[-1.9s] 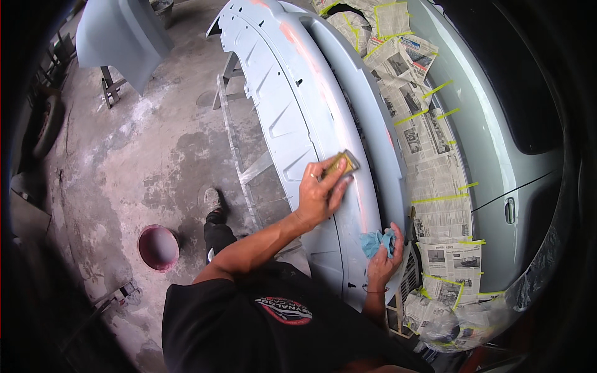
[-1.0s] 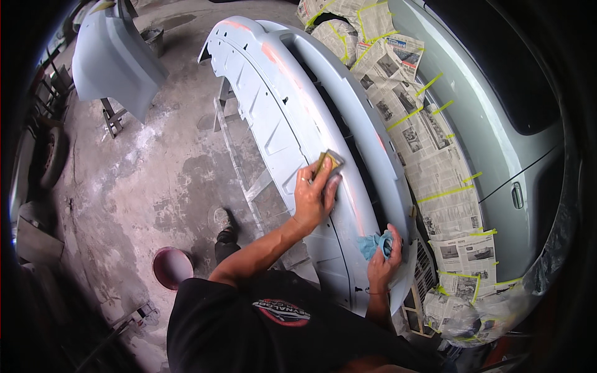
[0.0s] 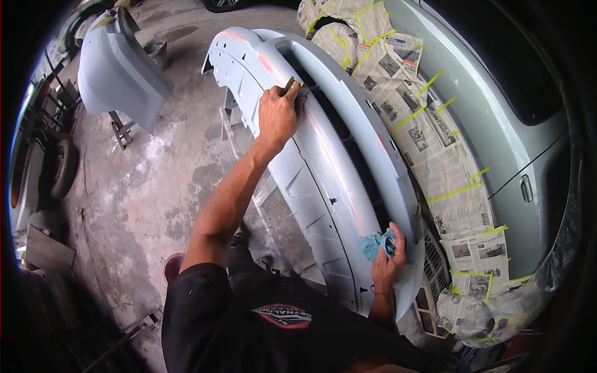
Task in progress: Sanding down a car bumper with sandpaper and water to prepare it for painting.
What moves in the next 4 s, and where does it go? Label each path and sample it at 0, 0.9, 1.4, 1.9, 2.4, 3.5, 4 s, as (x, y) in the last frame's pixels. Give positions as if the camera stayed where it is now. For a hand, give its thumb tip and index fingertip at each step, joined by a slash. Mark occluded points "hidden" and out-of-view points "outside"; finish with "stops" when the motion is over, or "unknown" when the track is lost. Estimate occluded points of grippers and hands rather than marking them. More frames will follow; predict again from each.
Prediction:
yellow sanding block with sandpaper: (294, 88) (289, 78) (334, 129) (361, 204) (347, 194) (278, 67) (283, 76)
blue cloth: (377, 244) (387, 245) (388, 240) (387, 237) (388, 240) (388, 236) hidden
left hand: (310, 113)/(309, 97) (300, 96)/(296, 80) (323, 120)/(323, 104) (348, 200)/(363, 183) (344, 196)/(346, 176) (291, 78)/(281, 68) (293, 82)/(285, 69)
right hand: (386, 245)/(392, 224) (380, 248)/(388, 228) (374, 239)/(384, 224) (377, 237)/(383, 226) (378, 237)/(383, 226) (379, 227)/(385, 220) (286, 46)/(298, 63)

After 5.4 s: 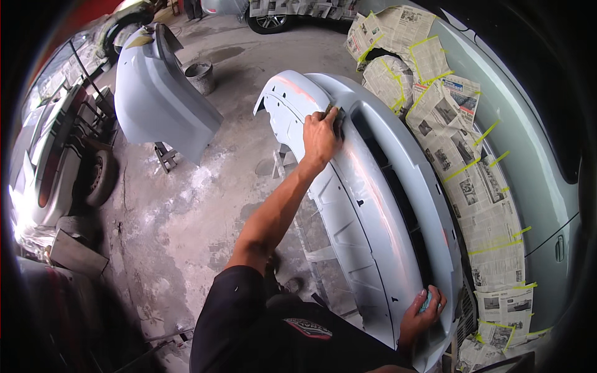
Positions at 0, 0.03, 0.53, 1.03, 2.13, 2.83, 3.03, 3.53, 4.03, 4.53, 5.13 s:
yellow sanding block with sandpaper: (335, 115) (344, 120) (388, 184) (335, 106) (332, 112) (368, 158) (334, 114) (370, 182) (345, 120) (334, 104) (372, 158)
left hand: (337, 124)/(335, 108) (348, 138)/(347, 121) (373, 168)/(377, 151) (344, 123)/(343, 109) (346, 134)/(343, 119) (365, 170)/(369, 152) (344, 130)/(340, 116) (364, 169)/(361, 154) (357, 141)/(357, 127) (340, 118)/(337, 110) (369, 162)/(370, 146)
right hand: (423, 296)/(429, 289) (424, 296)/(431, 289) (428, 290)/(435, 284) (428, 289)/(435, 283) (426, 290)/(434, 283) (424, 293)/(433, 287) (421, 291)/(431, 285) (422, 293)/(432, 287) (427, 284)/(435, 282) (431, 285)/(439, 280) (431, 287)/(438, 283)

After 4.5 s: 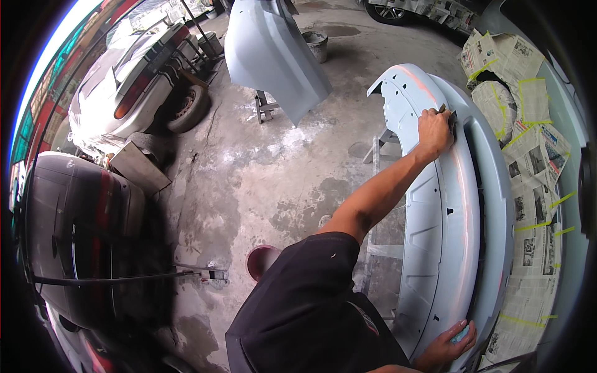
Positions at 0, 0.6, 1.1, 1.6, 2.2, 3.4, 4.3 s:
yellow sanding block with sandpaper: (448, 115) (467, 180) (457, 160) (446, 120) (456, 162) (476, 198) (452, 128)
left hand: (450, 130)/(449, 121) (464, 183)/(469, 168) (453, 180)/(462, 164) (450, 135)/(451, 121) (449, 174)/(454, 158) (467, 190)/(474, 175) (457, 152)/(459, 136)

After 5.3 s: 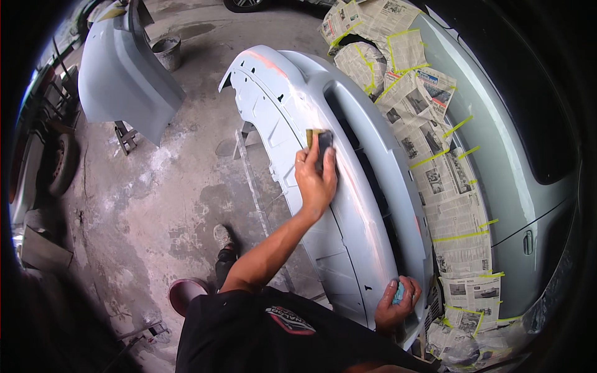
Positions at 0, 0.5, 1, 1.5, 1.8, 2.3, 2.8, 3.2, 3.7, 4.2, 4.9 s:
yellow sanding block with sandpaper: (319, 140) (317, 137) (280, 91) (330, 127) (295, 99) (336, 159) (328, 147) (335, 147) (303, 96) (302, 113) (293, 92)
left hand: (324, 142)/(312, 129) (321, 147)/(312, 133) (293, 108)/(285, 96) (326, 133)/(323, 113) (310, 114)/(299, 100) (337, 163)/(327, 144) (328, 151)/(317, 133) (327, 150)/(318, 131) (316, 115)/(304, 100) (311, 129)/(301, 114) (303, 107)/(294, 95)

